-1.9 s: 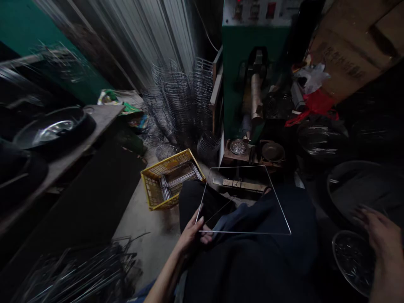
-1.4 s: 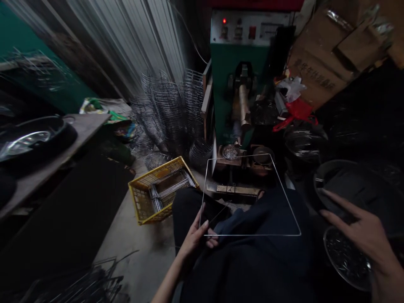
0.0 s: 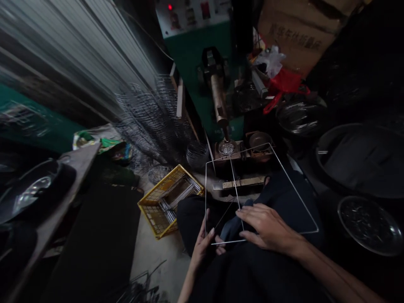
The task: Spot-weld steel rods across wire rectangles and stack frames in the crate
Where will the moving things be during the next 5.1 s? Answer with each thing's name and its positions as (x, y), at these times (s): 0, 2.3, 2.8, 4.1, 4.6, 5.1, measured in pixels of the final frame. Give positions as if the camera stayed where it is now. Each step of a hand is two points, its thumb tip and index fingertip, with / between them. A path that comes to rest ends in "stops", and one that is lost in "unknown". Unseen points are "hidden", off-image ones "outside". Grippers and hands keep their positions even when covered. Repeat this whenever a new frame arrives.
rectangular wire frame: (252, 194) (228, 187) (238, 191) (244, 186) (243, 185) (242, 180)
straight steel rod: (237, 192) hidden hidden (239, 182) (240, 182) (240, 179)
left hand: (214, 228)/(206, 214) (208, 235)/(207, 207) (202, 233)/(201, 210) (211, 226)/(201, 210) (211, 224)/(201, 208) (214, 224)/(203, 205)

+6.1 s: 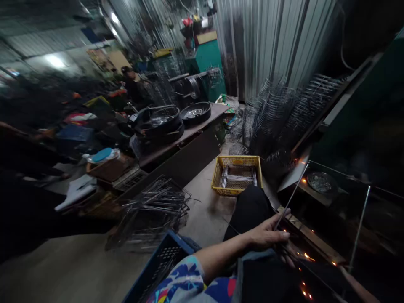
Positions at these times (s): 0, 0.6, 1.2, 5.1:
rectangular wire frame: (350, 236) (377, 171) (373, 157) (343, 214)
straight steel rod: (373, 202) (376, 166) (373, 153) hidden
left hand: (291, 239)/(291, 212) (328, 172)/(316, 160) (328, 163)/(314, 151) (323, 201)/(315, 205)

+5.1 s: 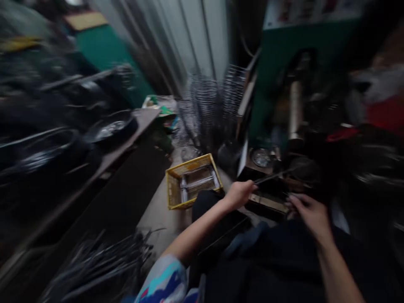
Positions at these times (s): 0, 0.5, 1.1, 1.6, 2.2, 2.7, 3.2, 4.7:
rectangular wire frame: (271, 194) (269, 187) (272, 182) (271, 178) (269, 178) (275, 175) (278, 171) hidden
short metal pin: hidden (284, 174) (284, 168) (282, 165) (281, 162) (288, 161) (291, 160) hidden
left hand: (257, 189)/(252, 194) (259, 187)/(257, 193) (260, 184)/(258, 190) (259, 180)/(258, 187) (260, 178)/(258, 186) (267, 173)/(265, 180) (266, 171)/(264, 178) (206, 249)/(203, 252)

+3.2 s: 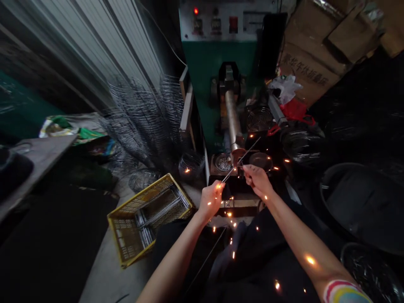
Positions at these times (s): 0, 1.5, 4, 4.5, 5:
left hand: (221, 185)/(221, 193) outside unknown
right hand: (244, 168)/(245, 173) (233, 243)/(233, 238) (333, 209)/(337, 210) (340, 205)/(343, 208) (350, 274)/(338, 240)

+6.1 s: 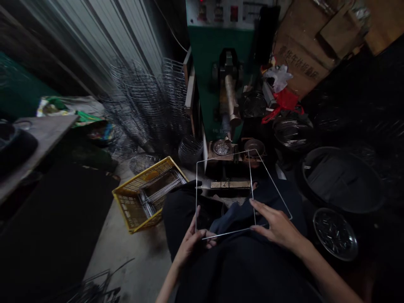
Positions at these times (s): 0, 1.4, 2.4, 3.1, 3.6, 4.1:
rectangular wire frame: (237, 194) (241, 190) (244, 188) (242, 182) (237, 154) (224, 120)
straight steel rod: (252, 189) (238, 185) (241, 183) (240, 179) (234, 150) (222, 120)
left hand: (206, 229)/(197, 211) (208, 230)/(198, 207) (211, 231)/(200, 206) (211, 226)/(200, 202) (210, 187)/(201, 170) (203, 147)/(195, 136)
right hand: (254, 226)/(250, 200) (247, 233)/(239, 204) (253, 231)/(242, 205) (252, 225)/(242, 199) (242, 186)/(239, 166) (236, 143)/(238, 130)

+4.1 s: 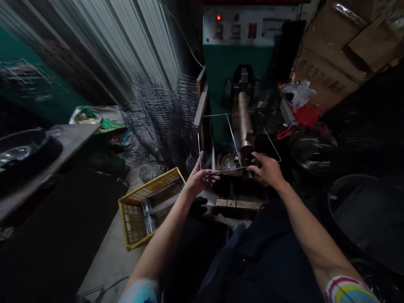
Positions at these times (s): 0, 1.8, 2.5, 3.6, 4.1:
rectangular wire frame: (235, 141) hidden (257, 202) (246, 194) (240, 195)
short metal pin: hidden hidden hidden (256, 202) (245, 190)
right hand: (248, 167)/(251, 152) (373, 276)/(374, 280) (382, 267)/(384, 269) (261, 206)/(260, 206) (246, 189)/(246, 192)

